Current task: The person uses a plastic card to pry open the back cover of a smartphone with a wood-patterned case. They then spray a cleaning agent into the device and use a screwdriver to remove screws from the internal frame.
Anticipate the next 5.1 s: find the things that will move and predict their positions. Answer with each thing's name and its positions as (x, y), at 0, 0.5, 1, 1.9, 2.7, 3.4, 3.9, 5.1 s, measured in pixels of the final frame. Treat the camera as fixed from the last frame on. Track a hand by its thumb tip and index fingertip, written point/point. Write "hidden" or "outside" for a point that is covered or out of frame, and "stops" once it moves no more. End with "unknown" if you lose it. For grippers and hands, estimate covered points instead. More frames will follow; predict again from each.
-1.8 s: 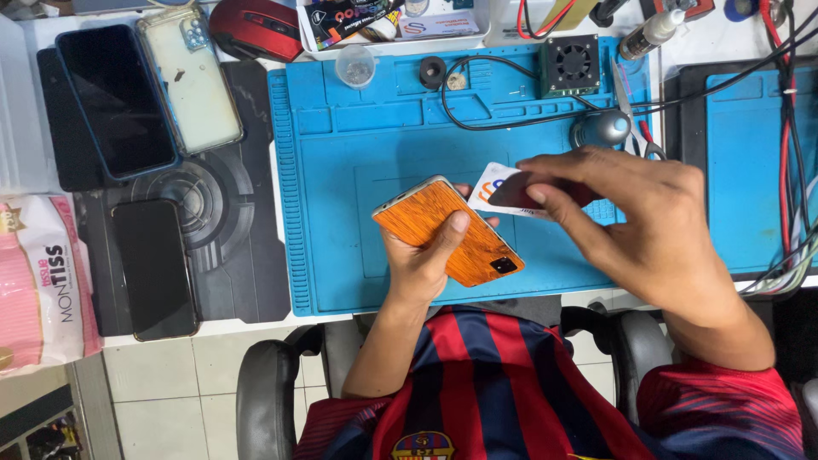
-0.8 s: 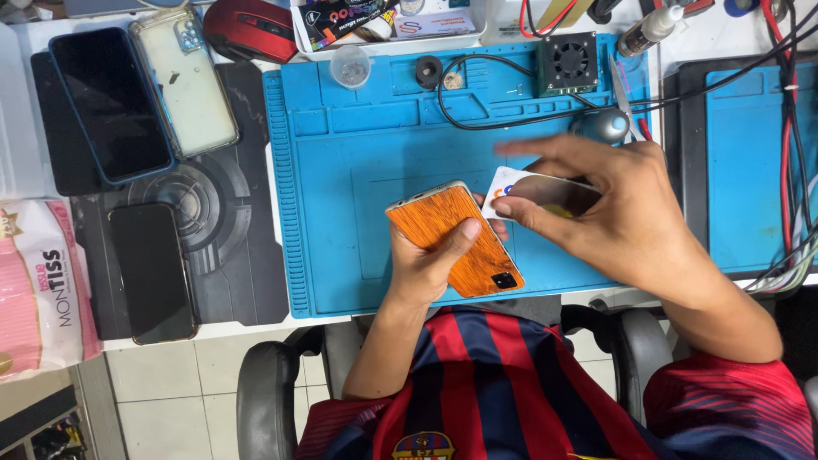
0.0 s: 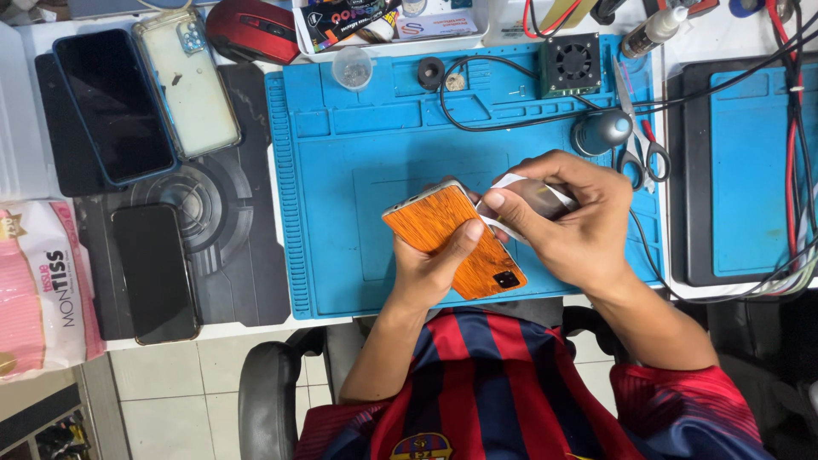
smartphone with wood-patterned back: (454, 240) (450, 239) (407, 236) (368, 252) (365, 280) (383, 239) (407, 228) (402, 218)
white plastic card with logo: (525, 204) (521, 200) (466, 190) (408, 195) (432, 232) (476, 184) (504, 187) (488, 177)
thin metal pry tool: (537, 199) (529, 196) (565, 94) hidden hidden (431, 28) stops
left hand: (477, 225)/(473, 200) (475, 225)/(469, 198) (382, 208)/(382, 156) (320, 233)/(327, 181) (315, 256)/(338, 186) (366, 194)/(372, 148) (410, 190)/(409, 153) (392, 174)/(394, 135)
right hand: (492, 195)/(504, 184) (488, 187)/(500, 177) (520, 75)/(521, 82) (528, 301)/(563, 297) (455, 33)/(446, 24) (438, 186)/(448, 186) (469, 180)/(477, 187) (455, 171)/(464, 179)

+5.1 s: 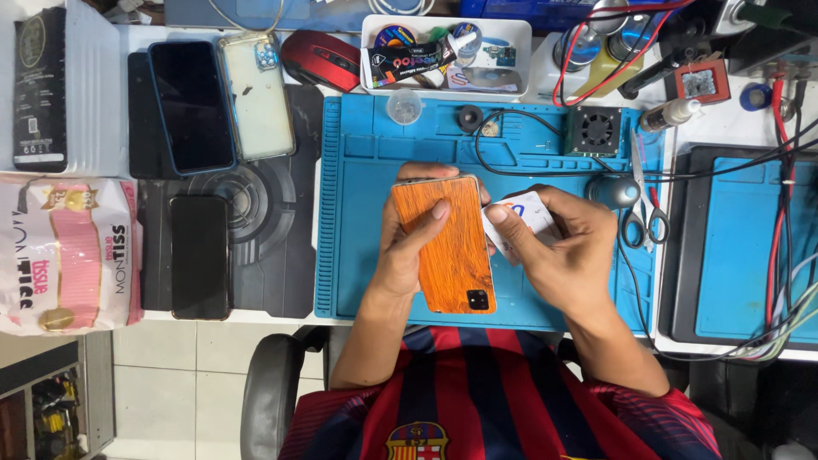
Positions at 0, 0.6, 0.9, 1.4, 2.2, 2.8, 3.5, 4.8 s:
smartphone with wood-patterned back: (445, 245) (455, 248) (455, 248) (455, 252) (457, 255) (461, 225) (447, 217) (468, 216)
white plastic card with logo: (523, 221) (531, 227) (530, 227) (530, 232) (531, 242) (530, 219) (501, 242) (519, 255)
left hand: (443, 207)/(449, 173) (457, 200)/(462, 173) (459, 200)/(465, 173) (461, 201)/(470, 179) (463, 203)/(473, 183) (471, 198)/(456, 173) (481, 220)/(433, 197) (495, 224)/(457, 199)
right hand: (495, 211)/(500, 218) (501, 225)/(509, 229) (502, 229)/(506, 229) (504, 241)/(497, 234) (503, 240)/(501, 232) (497, 223)/(502, 223) (484, 244)/(500, 244) (500, 254)/(508, 245)

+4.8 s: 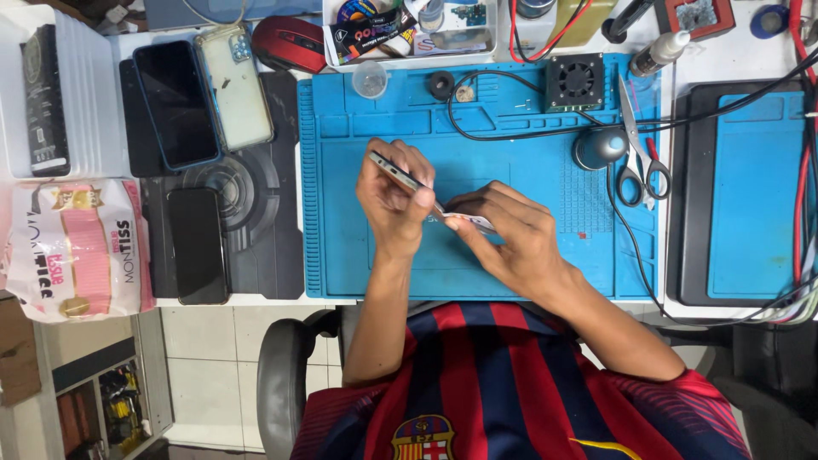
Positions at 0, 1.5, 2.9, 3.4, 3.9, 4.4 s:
smartphone with wood-patterned back: (412, 184) (417, 198) (415, 200) (414, 206) (422, 208) (415, 204)
white plastic card with logo: (470, 220) (472, 208) (476, 232) (484, 226) (506, 184) (463, 174)
left hand: (434, 189)/(405, 169) (417, 180)/(411, 164) (425, 179)/(412, 169) (431, 189)/(404, 171) (420, 175)/(418, 163) (425, 178)/(403, 147)
right hand: (451, 221)/(457, 210) (444, 199)/(455, 194) (453, 210)/(465, 210) (459, 213)/(468, 206) (479, 189)/(482, 187) (475, 140)/(485, 122)

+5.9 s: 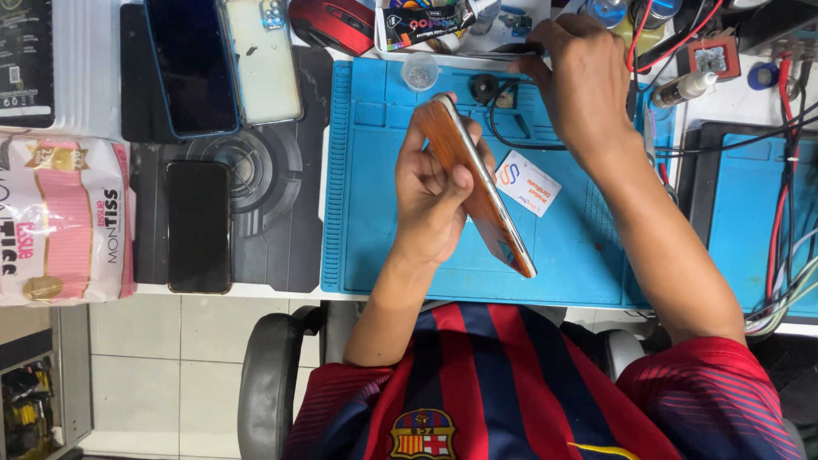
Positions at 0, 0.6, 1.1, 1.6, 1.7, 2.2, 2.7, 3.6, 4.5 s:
smartphone with wood-patterned back: (476, 187) (472, 181) (473, 200) (480, 221) (481, 222) (483, 227) (482, 228) (477, 221) (468, 223)
thin metal pry tool: (511, 50) (543, 102) (598, 238) (562, 280) (563, 278) (564, 277) (574, 265) (601, 234) (580, 236)
left hand: (468, 176)/(453, 100) (468, 178)/(434, 102) (487, 226)/(424, 151) (505, 250)/(433, 189) (507, 252)/(432, 193) (513, 260)/(437, 201) (523, 252)/(435, 208) (517, 257)/(441, 198) (513, 243)/(433, 201)
right hand: (521, 62)/(537, 46) (546, 110)/(563, 111) (553, 223)/(591, 217) (522, 254)/(554, 261) (517, 247)/(554, 258) (524, 255)/(553, 255) (525, 244)/(551, 232) (538, 236)/(565, 214) (524, 232)/(540, 213)

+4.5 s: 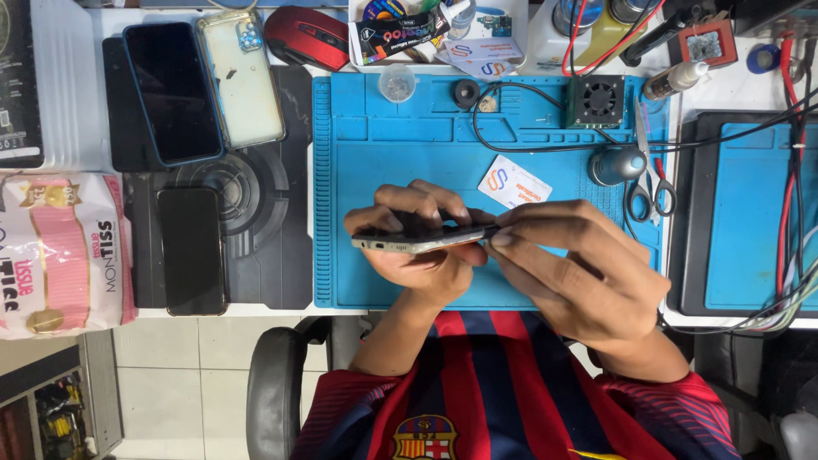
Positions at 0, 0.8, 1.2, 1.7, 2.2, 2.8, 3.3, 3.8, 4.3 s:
smartphone with wood-patterned back: (437, 238) (442, 231) (437, 240) (440, 242) (444, 241) (436, 226) (438, 212) (407, 198) (433, 212)
white plastic card with logo: (515, 185) (515, 185) (515, 185) (515, 185) (515, 185) (515, 185) (515, 185) (520, 185) (548, 173)
thin metal pry tool: (530, 259) (533, 261) (532, 263) (531, 270) (535, 265) (530, 259) (532, 243) (443, 169) (504, 197)
left hand: (482, 256)/(402, 216) (473, 263)/(401, 208) (475, 278)/(408, 212) (483, 285)/(423, 213) (490, 282)/(429, 210) (490, 256)/(422, 201) (492, 243)/(429, 192) (406, 187)/(358, 138) (444, 196)/(397, 117)
right hand: (492, 245)/(503, 229) (503, 246)/(503, 229) (490, 256)/(504, 240) (490, 264)/(500, 242) (491, 263)/(503, 242) (475, 251)/(493, 220) (480, 239)/(499, 214) (503, 191)/(515, 149) (545, 175)/(551, 169)

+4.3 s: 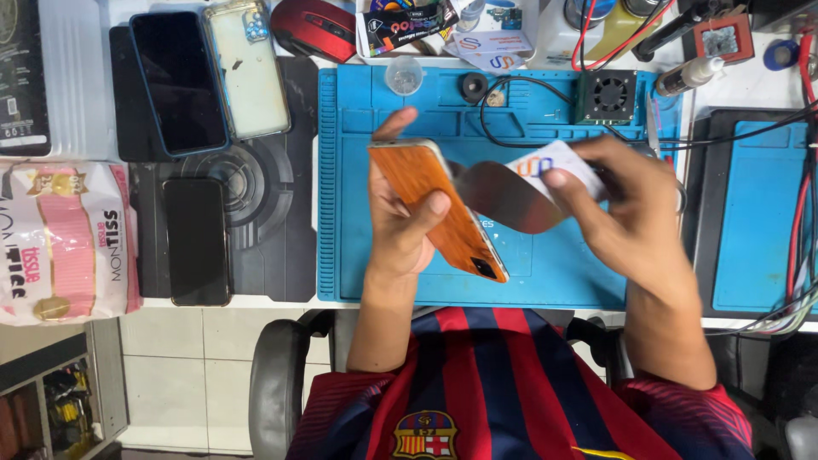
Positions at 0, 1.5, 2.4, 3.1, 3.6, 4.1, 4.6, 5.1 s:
smartphone with wood-patterned back: (438, 211) (457, 212) (439, 206) (441, 234) (454, 241) (467, 244) stops
white plastic card with logo: (557, 172) (542, 184) (523, 176) (536, 201) (546, 222) (551, 220) (549, 215) (542, 218)
thin metal pry tool: (511, 197) (543, 206) (618, 136) (489, 141) stops
left hand: (450, 195)/(403, 113) (480, 205)/(446, 163) (458, 194)/(424, 161) (436, 218)/(435, 170) (471, 221)/(468, 196) (477, 222)/(475, 194) (478, 222)/(479, 192) (474, 228)/(474, 197)
right hand: (553, 175)/(560, 168) (564, 177)/(561, 180) (631, 132)/(632, 127) (537, 218)/(531, 193) (510, 227)/(520, 229) (517, 221)/(525, 225) (513, 215)/(521, 220) (506, 214)/(515, 219)

